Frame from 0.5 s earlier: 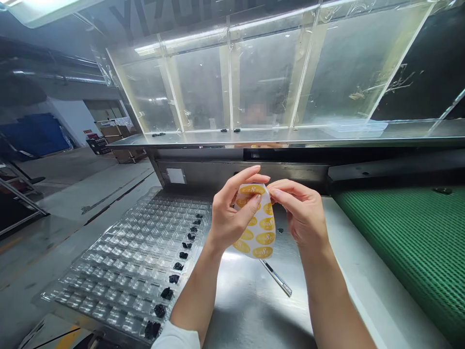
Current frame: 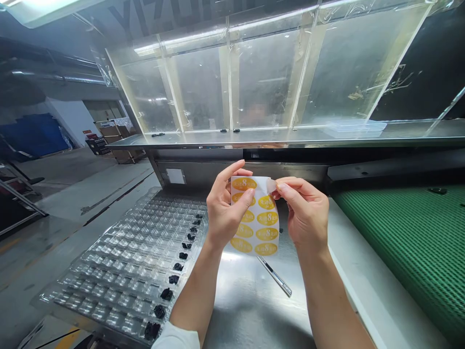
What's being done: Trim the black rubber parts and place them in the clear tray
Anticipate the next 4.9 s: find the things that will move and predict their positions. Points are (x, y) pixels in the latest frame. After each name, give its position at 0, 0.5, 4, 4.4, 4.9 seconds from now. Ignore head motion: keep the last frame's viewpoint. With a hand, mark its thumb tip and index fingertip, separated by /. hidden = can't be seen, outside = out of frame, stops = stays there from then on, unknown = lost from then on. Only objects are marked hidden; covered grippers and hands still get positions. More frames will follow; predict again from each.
left hand: (256, 190)/(243, 163) (251, 190)/(237, 162) (253, 188)/(249, 170) (248, 189)/(244, 173) (248, 187)/(243, 171)
right hand: (278, 185)/(276, 187) (292, 178)/(278, 176) (261, 186)/(270, 178) (269, 189)/(267, 180) (261, 194)/(265, 179)

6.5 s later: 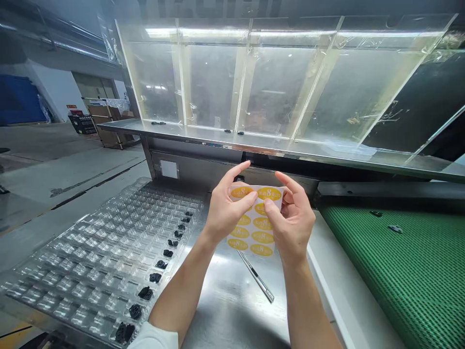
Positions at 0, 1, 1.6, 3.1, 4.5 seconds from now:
sheet of yellow oval stickers: (254, 220) (281, 197) (268, 183) (273, 167) (231, 149)
left hand: (259, 193)/(249, 163) (266, 198)/(261, 185) (248, 182)/(243, 181) (240, 178)/(240, 182) (216, 163)/(213, 168)
right hand: (266, 200)/(277, 174) (306, 192)/(327, 176) (291, 192)/(305, 174) (276, 191)/(274, 184) (305, 234)/(309, 209)

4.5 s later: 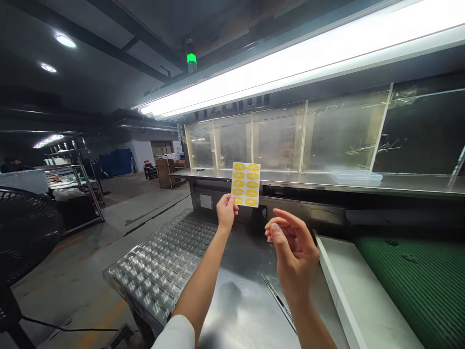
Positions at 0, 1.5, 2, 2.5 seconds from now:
sheet of yellow oval stickers: (246, 184) (227, 175) stops
left hand: (236, 193)/(235, 198) (243, 177)/(238, 173) unknown
right hand: (273, 225)/(275, 212) (267, 298)/(260, 275) unknown

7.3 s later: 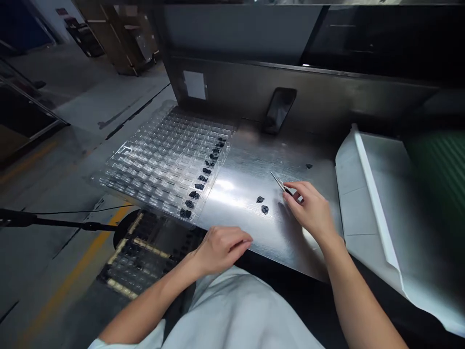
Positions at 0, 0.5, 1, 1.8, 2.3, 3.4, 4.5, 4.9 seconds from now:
slim utility knife: (283, 187) (276, 184) (310, 175) (290, 181) (289, 180) (280, 195) (292, 178) (288, 180)
black rubber part: (260, 200) (275, 185) (291, 170) (289, 170) (289, 170) (267, 159) hidden hidden
black rubber part: (265, 208) (265, 208) (265, 208) (265, 208) (265, 208) hidden (281, 174) (281, 175)
left hand: (247, 239)/(250, 242) (261, 196)/(259, 195) (295, 164)/(286, 167) (293, 166)/(287, 168) (292, 166)/(287, 168) (273, 153)/(269, 155) (294, 162)/(292, 168) (294, 163)/(294, 168)
right hand: (284, 193)/(283, 186) (282, 185)/(280, 185) (313, 173)/(303, 172) (293, 178)/(289, 185) (294, 177)/(290, 185) (276, 192)/(280, 195) (300, 176)/(292, 181) (294, 177)/(287, 185)

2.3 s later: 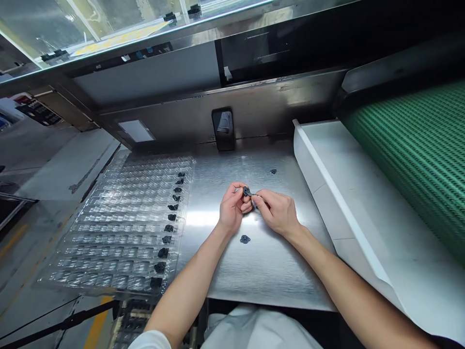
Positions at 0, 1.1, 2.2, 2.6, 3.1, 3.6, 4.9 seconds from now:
slim utility knife: (256, 196) (252, 217) (256, 196) (255, 197) (253, 198) (252, 198) (274, 196)
black rubber part: (246, 192) (224, 185) hidden hidden hidden hidden hidden
black rubber part: (246, 238) hidden (245, 194) (246, 195) (246, 192) (246, 194) hidden
left hand: (246, 188)/(245, 190) (226, 179)/(226, 180) (244, 186)/(249, 188) (246, 186)/(252, 186) (244, 185)/(248, 189) (242, 185)/(246, 189) (250, 187)/(246, 191)
right hand: (255, 196)/(258, 203) (244, 218)/(250, 219) (257, 196)/(256, 200) (254, 197)/(255, 203) (253, 198)/(259, 207) (252, 199)/(260, 205) (261, 194)/(264, 193)

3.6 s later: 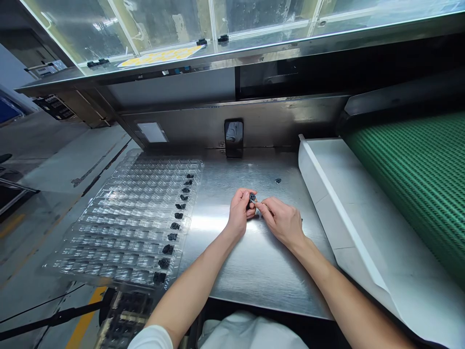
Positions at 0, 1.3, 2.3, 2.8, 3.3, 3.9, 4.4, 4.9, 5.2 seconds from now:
slim utility knife: (258, 204) (280, 202) (268, 203) (263, 202) (280, 210) stops
left hand: (251, 189)/(253, 194) (259, 191)/(252, 195) (189, 169)/(191, 163) (211, 154)/(209, 148) (249, 194)/(246, 187) (260, 197)/(260, 194) (258, 196)/(261, 194) (259, 195)/(263, 196) (271, 198)/(280, 203)
right hand: (259, 204)/(265, 211) (268, 199)/(270, 199) (263, 202)/(261, 203) (262, 202)/(260, 197) unknown

